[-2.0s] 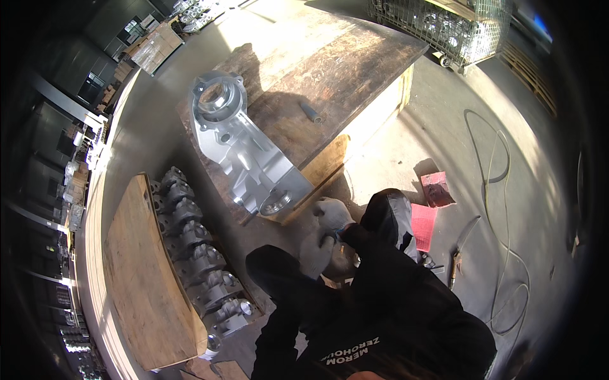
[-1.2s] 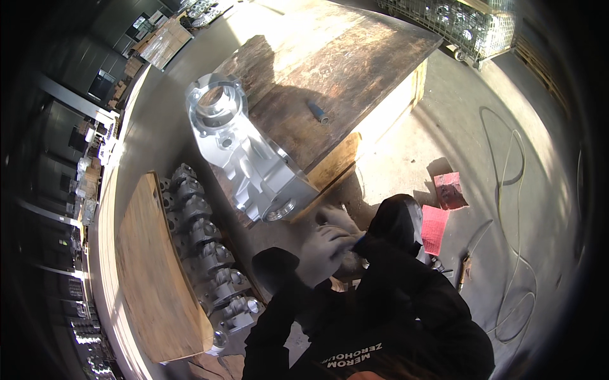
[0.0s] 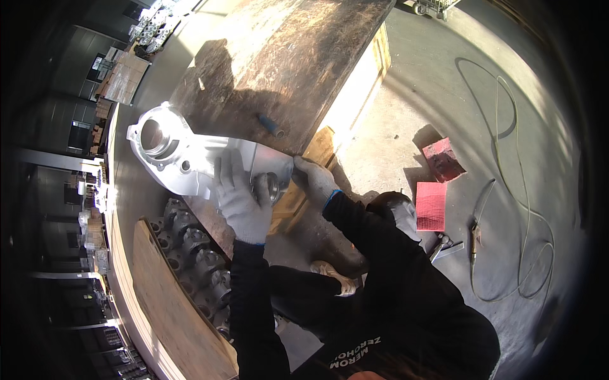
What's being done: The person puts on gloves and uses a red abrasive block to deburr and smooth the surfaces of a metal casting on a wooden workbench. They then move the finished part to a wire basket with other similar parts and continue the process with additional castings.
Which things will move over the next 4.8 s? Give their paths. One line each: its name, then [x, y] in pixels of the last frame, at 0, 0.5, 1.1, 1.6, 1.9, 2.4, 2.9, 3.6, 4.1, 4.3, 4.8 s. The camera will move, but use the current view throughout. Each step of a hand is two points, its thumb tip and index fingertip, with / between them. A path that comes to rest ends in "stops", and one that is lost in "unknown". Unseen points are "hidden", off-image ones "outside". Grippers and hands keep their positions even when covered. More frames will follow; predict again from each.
silver metal casting: [207, 161] [210, 162] [205, 162] [209, 160] [209, 163] [203, 162] [208, 174] [206, 173] [205, 174] [206, 174] [209, 169]
blue-handled deburring tool: [270, 125] [270, 125] [270, 125] [276, 117] [286, 137] [302, 170] [308, 188] [307, 192] [309, 202] [309, 206] [310, 217]
left hand: [262, 176]/[236, 151] [251, 185]/[233, 149] [254, 175]/[229, 149] [254, 189]/[233, 151] [254, 191]/[237, 152] [248, 148]/[234, 130] [258, 155]/[248, 169] [260, 155]/[250, 169] [262, 153]/[253, 170] [261, 154]/[251, 169] [264, 150]/[252, 161]
right hand: [297, 159]/[290, 161] [289, 176]/[282, 175] [283, 185]/[277, 181] [271, 119]/[277, 105] [279, 128]/[289, 114] [297, 174]/[300, 167] [304, 191]/[305, 182] [305, 196]/[305, 187] [298, 206]/[299, 197] [292, 219]/[292, 210] [306, 218]/[310, 207]

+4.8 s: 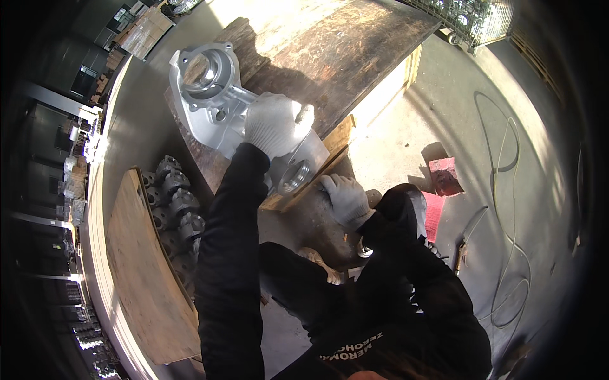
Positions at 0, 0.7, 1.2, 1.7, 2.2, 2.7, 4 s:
blue-handled deburring tool: [326, 193] [322, 190] [325, 179] [328, 169] [323, 173] [339, 182] [326, 88]
left hand: [309, 111]/[292, 119] [311, 107]/[294, 120] [308, 106]/[293, 116] [304, 107]/[289, 117] [306, 112]/[291, 122] [308, 109]/[293, 119] [289, 163]/[262, 138]
right hand: [321, 193]/[327, 183] [317, 187]/[323, 179] [327, 189]/[333, 180] [323, 169]/[327, 165] [318, 174]/[322, 168] [322, 181]/[330, 176] [405, 125]/[412, 113]

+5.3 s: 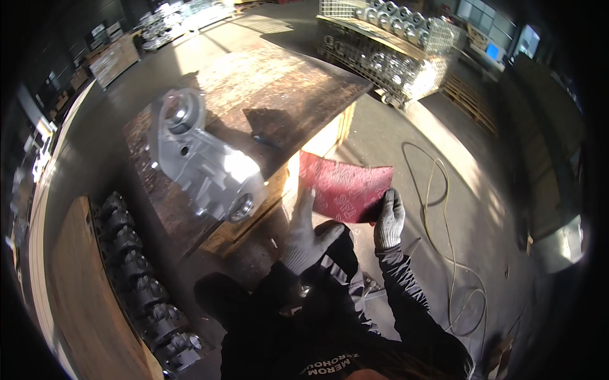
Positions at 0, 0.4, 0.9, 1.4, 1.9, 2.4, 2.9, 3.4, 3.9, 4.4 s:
silver metal casting: [205, 161] [205, 161] [205, 161] [197, 152] [198, 152] [198, 152] [199, 154] [209, 164] [209, 160] [204, 168]
red abrasive sheet: [344, 190] [269, 235] [265, 241] [264, 200] [243, 223] [248, 218] [252, 213] [202, 118] [207, 128] [188, 125]
left hand: [340, 228]/[310, 189] [261, 248]/[265, 242] [283, 269]/[271, 245] [240, 165]/[229, 145] [246, 162]/[244, 156] [247, 159]/[244, 157] [249, 156]/[250, 153] [168, 84]/[168, 79] [166, 89]/[175, 86] [164, 87]/[180, 87]
right hand: [389, 193]/[381, 190] [286, 226]/[297, 204] [257, 267]/[256, 228] [276, 212]/[256, 206] [246, 224]/[238, 209] [248, 218]/[239, 215] [263, 229]/[245, 214] [212, 132]/[199, 117] [209, 134]/[205, 124] [183, 127]/[181, 118]

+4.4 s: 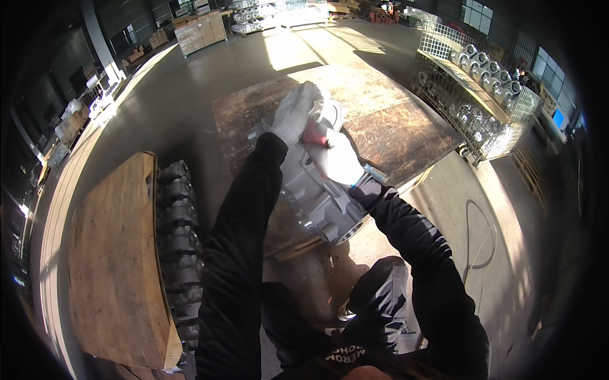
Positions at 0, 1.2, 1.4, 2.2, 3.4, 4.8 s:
silver metal casting: [309, 179] [319, 175] [318, 172] [313, 176] [332, 172] [318, 180]
red abrasive sheet: [315, 135] [323, 134] [341, 142] [368, 211] [286, 242] [301, 229]
left hand: [303, 88]/[313, 91] [317, 102]/[317, 95] [314, 104]/[320, 96] [320, 91]/[308, 91] [271, 185]/[270, 172] [302, 228]/[296, 218]
right hand: [320, 139]/[317, 128] [334, 138]/[335, 137] [342, 146]/[352, 143] [364, 214]/[352, 198] [278, 247]/[269, 235] [362, 190]/[373, 169]

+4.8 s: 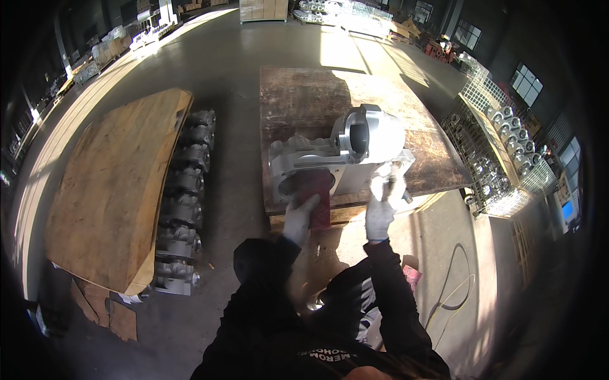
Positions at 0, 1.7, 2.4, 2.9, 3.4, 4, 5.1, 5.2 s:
silver metal casting: [344, 157] [328, 151] [337, 158] [351, 162] [364, 162] [377, 167] [337, 155] [335, 152]
red abrasive sheet: [312, 198] [258, 174] [361, 205] [352, 188] [351, 188] [354, 198] hidden hidden
left hand: [314, 196]/[311, 187] [286, 176]/[283, 170] [342, 202]/[328, 187] [385, 133]/[373, 121] [380, 134]/[379, 121] [373, 165]/[377, 146] [369, 200]/[370, 193] [370, 204]/[369, 193]
right hand: [380, 177]/[393, 164] [350, 125]/[363, 111] [358, 216]/[367, 198] [353, 199]/[354, 191] [347, 198]/[349, 190] [360, 193]/[357, 187] [382, 161]/[383, 158] [381, 161]/[381, 158]

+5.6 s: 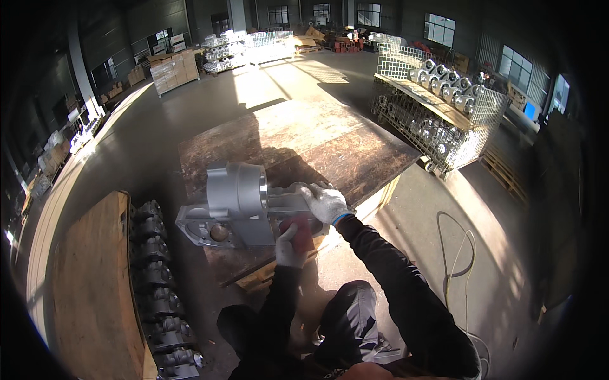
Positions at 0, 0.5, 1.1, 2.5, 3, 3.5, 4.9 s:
silver metal casting: [255, 209] [250, 210] [253, 210] [242, 211] [241, 209] [243, 208] [255, 210]
red abrasive sheet: [300, 234] [303, 245] [308, 258] [301, 262] [308, 255] [306, 258] [302, 191]
left hand: [296, 225]/[297, 219] [302, 237]/[300, 235] [307, 257]/[306, 249] [202, 151]/[201, 154] [200, 149]/[198, 153] [203, 150]/[199, 154] [211, 152]/[203, 155]
right hand: [304, 190]/[306, 187] [303, 193]/[304, 187] [318, 252]/[321, 244] [307, 271]/[300, 255] [306, 257]/[300, 250] [312, 271]/[304, 253] [309, 203]/[299, 187]

